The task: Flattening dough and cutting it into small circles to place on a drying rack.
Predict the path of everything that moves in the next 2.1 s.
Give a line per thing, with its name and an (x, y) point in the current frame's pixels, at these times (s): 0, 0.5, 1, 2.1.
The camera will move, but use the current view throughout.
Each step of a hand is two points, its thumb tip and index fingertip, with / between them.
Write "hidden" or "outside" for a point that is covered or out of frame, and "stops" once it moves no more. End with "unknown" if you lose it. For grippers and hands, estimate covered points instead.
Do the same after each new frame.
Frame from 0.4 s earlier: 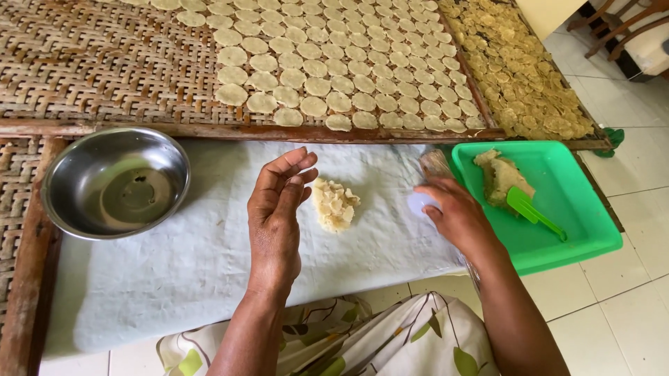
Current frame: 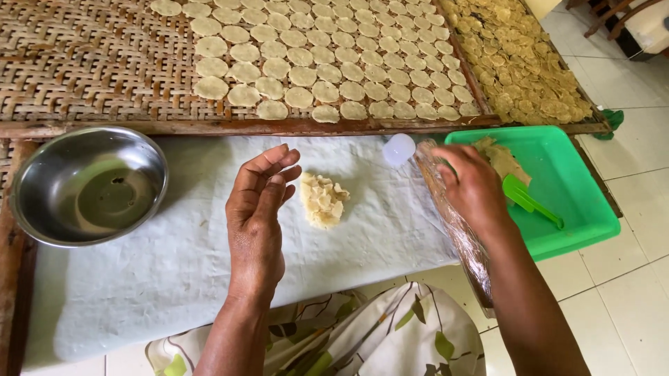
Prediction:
plastic-wrapped wooden rolling pin: (458, 228) (455, 216) (447, 224) (343, 198)
left hand: (277, 175)/(284, 152) (277, 179)/(282, 156) (278, 184)/(283, 158) (307, 182)/(295, 137)
right hand: (438, 169)/(436, 149) (446, 252)/(469, 214) (442, 259)/(475, 211) (346, 184)/(342, 157)

